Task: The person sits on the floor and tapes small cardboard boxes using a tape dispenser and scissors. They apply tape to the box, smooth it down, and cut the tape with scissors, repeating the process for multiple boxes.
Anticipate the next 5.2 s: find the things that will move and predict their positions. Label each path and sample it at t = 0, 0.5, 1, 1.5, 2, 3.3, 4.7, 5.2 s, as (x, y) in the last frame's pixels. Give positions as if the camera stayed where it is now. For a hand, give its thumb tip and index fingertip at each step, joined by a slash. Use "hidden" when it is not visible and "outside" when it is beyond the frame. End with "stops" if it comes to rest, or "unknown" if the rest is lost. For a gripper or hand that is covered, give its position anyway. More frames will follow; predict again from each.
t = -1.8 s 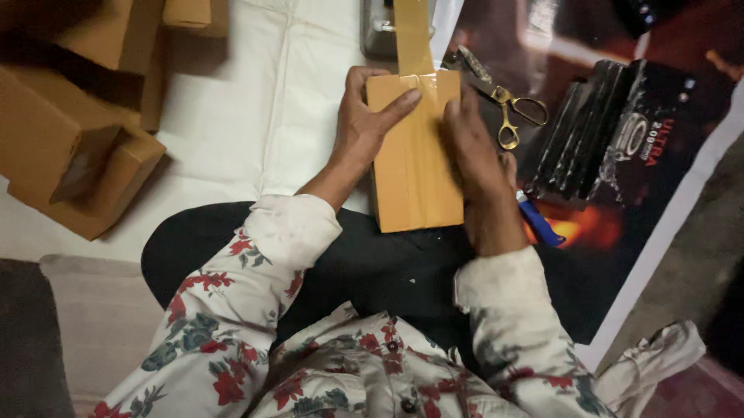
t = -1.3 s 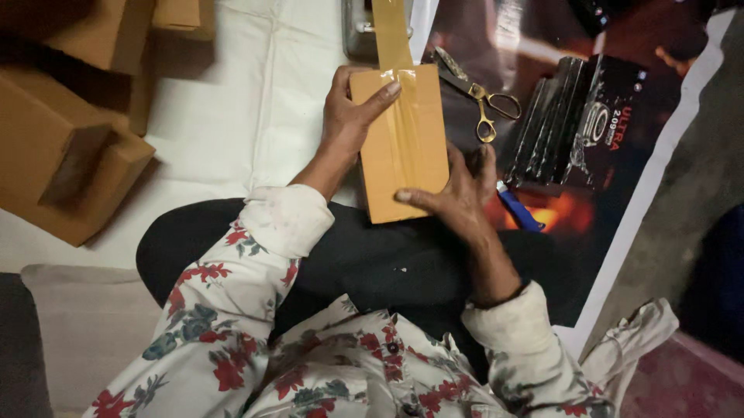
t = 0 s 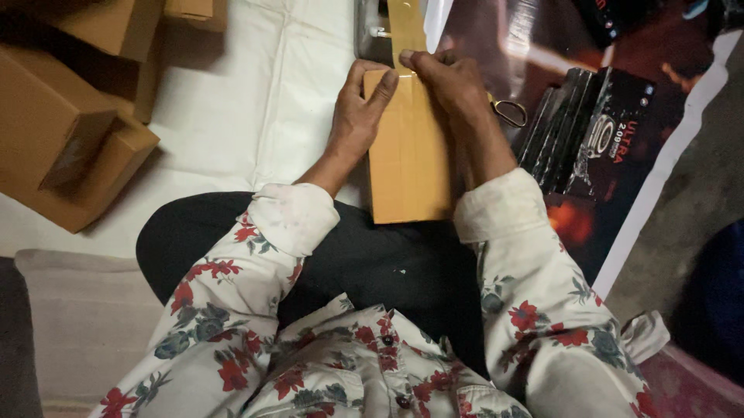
small brown cardboard box: (408, 146) (411, 142) (406, 148) (408, 140) (410, 148) (410, 146) (391, 121) (392, 122)
left hand: (394, 75)/(388, 76) (393, 67)/(382, 75) (386, 70)/(382, 77) (381, 64)/(379, 73) (392, 67)/(389, 78) (392, 68)/(385, 71) (405, 104)/(372, 68) (408, 104)/(373, 69)
right hand: (407, 58)/(416, 70) (408, 217)/(475, 153) (400, 141)/(466, 95) (447, 111)/(480, 90) (435, 181)/(432, 184) (422, 120)/(412, 113) (397, 70)/(409, 53) (394, 51)/(403, 56)

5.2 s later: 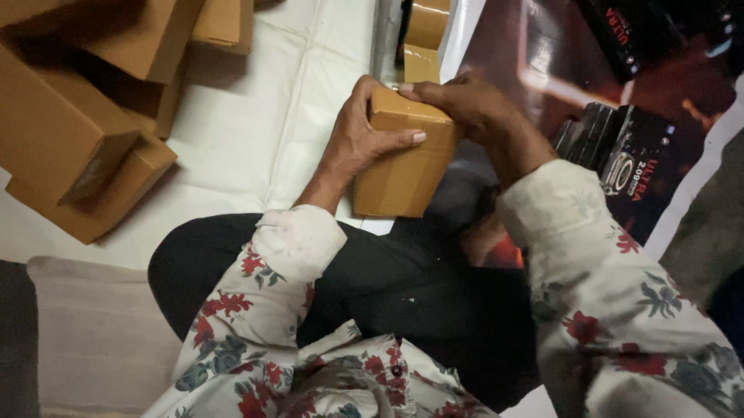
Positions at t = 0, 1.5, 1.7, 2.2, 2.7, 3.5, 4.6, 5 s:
small brown cardboard box: (405, 153) (409, 158) (405, 158) (409, 157) (414, 157) (408, 166) (406, 122) (408, 123)
grey tape dispenser with brown tape roll: (409, 39) (409, 39) (409, 39) (409, 39) (409, 39) outside outside outside
left hand: (421, 138)/(388, 104) (423, 142)/(390, 107) (423, 139)/(391, 106) (425, 141)/(393, 105) (425, 134)/(394, 103) outside/(437, 3) (406, 153)/(388, 93) (409, 155)/(390, 95)
right hand: (409, 88)/(416, 91) (423, 100)/(428, 98) (420, 96)/(423, 104) (412, 97)/(412, 101) (452, 120)/(436, 93) (417, 167)/(417, 132) (417, 127)/(437, 101) (409, 96)/(423, 97)

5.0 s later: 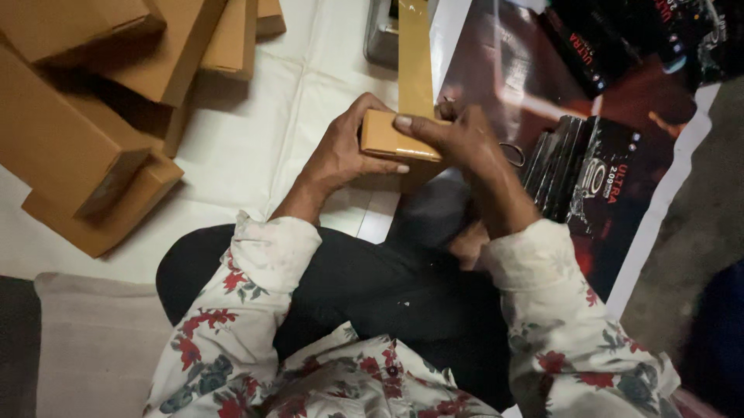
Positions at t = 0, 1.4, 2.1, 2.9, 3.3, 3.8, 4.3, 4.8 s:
small brown cardboard box: (405, 147) (408, 149) (407, 150) (408, 149) (408, 179) (407, 195) (403, 187) (404, 184)
grey tape dispenser with brown tape roll: (398, 29) (398, 29) (398, 29) (398, 29) (398, 29) (426, 44) stops
left hand: (407, 175)/(388, 123) (407, 177)/(389, 128) (405, 175)/(386, 124) (405, 177)/(390, 127) (344, 95)/(395, 156) (396, 114)/(408, 101) (403, 135)/(403, 130) (395, 142)/(377, 118)
right hand: (404, 124)/(417, 125) (429, 95)/(425, 109) (420, 160)/(435, 135) (447, 132)/(407, 142) (440, 147)/(418, 157) (439, 174)/(422, 164) (431, 193)/(427, 151) (438, 132)/(426, 117)

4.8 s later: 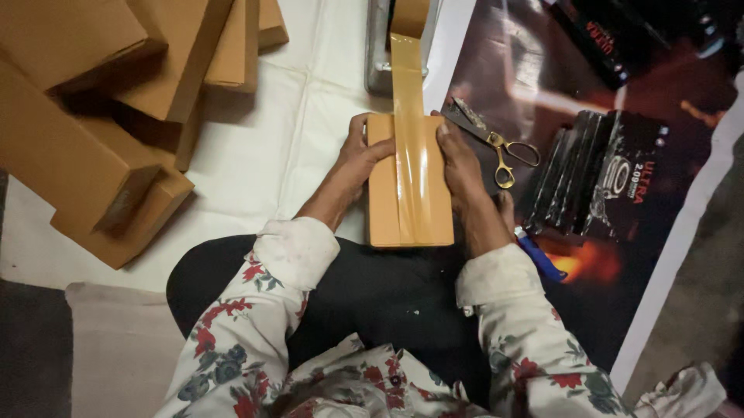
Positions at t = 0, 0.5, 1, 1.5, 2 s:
left hand: (396, 140)/(378, 115) (377, 115)/(385, 120) (378, 117)/(382, 124) (375, 119)/(380, 127) (378, 119)/(381, 131)

